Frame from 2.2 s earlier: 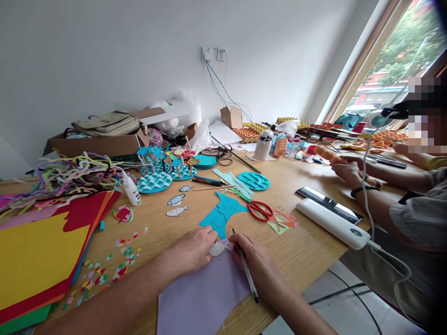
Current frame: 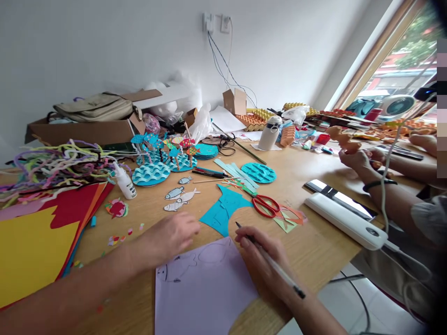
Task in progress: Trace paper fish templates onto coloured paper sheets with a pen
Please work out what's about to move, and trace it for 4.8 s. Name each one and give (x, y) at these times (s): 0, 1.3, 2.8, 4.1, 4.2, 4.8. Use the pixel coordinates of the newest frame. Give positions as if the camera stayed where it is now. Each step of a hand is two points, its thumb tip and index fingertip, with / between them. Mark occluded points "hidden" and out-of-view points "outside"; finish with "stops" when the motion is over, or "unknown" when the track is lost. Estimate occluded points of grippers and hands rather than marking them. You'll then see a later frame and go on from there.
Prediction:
black pen: (270, 261) (234, 277) (238, 279) (240, 278) (241, 278) (236, 274)
left hand: (188, 236)/(193, 241) (189, 290)/(205, 287) (186, 292)/(207, 284) (181, 289)/(207, 283) stops
right hand: (243, 239)/(237, 241) (216, 264)/(210, 267) (220, 268)/(214, 270) (223, 270)/(216, 269) (223, 269)/(217, 271) (217, 262)/(212, 266)

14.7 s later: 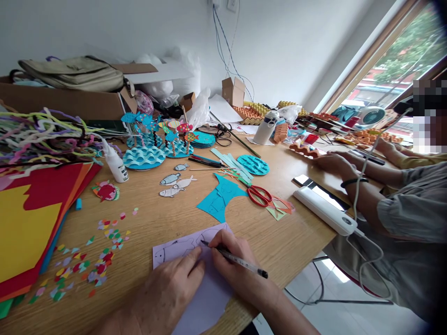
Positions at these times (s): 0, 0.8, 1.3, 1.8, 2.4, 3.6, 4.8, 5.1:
black pen: (234, 258) (235, 259) (236, 257) (262, 280) (276, 300) (287, 281) (251, 256) (253, 255)
purple paper sheet: (200, 277) (201, 277) (200, 278) (197, 282) (197, 282) (203, 273) (194, 270) (194, 271)
left hand: (183, 270)/(205, 260) (181, 272)/(206, 261) (181, 271)/(205, 263) (176, 238)/(195, 236) (166, 242)/(163, 234) (187, 295)/(215, 283) (201, 286)/(222, 268) (201, 284)/(221, 268)
right hand: (218, 252)/(213, 254) (218, 251)/(213, 253) (219, 250)/(215, 253) (233, 248)/(223, 246) (251, 277)/(247, 265) (260, 258)/(247, 252) (230, 254)/(227, 254) (231, 253)/(228, 253)

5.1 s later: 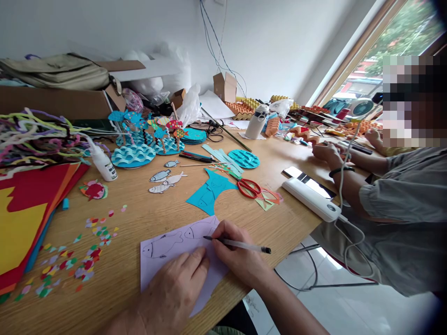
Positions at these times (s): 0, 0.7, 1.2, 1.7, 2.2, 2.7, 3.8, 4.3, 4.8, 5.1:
black pen: (237, 244) (237, 244) (236, 244) (236, 244) (237, 246) (238, 245) (252, 243) (248, 282) (243, 286) (242, 286)
purple paper sheet: (183, 262) (184, 262) (184, 262) (183, 263) (183, 263) (183, 263) (185, 277) stops
left hand: (188, 274)/(210, 258) (189, 274)/(210, 258) (190, 272)/(211, 258) (190, 272)/(211, 260) (191, 274)/(211, 260) (192, 271)/(210, 259) (187, 256)/(207, 251) (146, 236)/(146, 228) unknown
right hand: (217, 243)/(214, 243) (218, 243)/(216, 243) (216, 244)/(213, 243) (216, 244)/(213, 244) (217, 245)/(215, 244) (219, 244)/(216, 244) (224, 231)/(223, 235) (227, 256)/(220, 251) (228, 263)/(221, 255) (229, 262)/(221, 255)

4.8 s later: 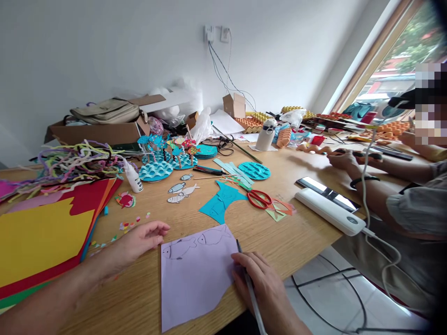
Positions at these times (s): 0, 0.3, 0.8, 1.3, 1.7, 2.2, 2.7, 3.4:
black pen: (251, 290) (250, 290) (250, 289) (248, 283) (252, 283) (266, 281) (271, 245) (250, 195)
purple paper sheet: (196, 274) (196, 274) (196, 272) (197, 270) (193, 269) (187, 268) (207, 243) (223, 208)
right hand: (237, 268)/(230, 259) (238, 267)/(230, 259) (238, 267)/(230, 260) (238, 266)/(229, 260) (240, 265)/(232, 258) (245, 258)/(241, 252) (249, 228)/(251, 215) (246, 192)/(239, 183)

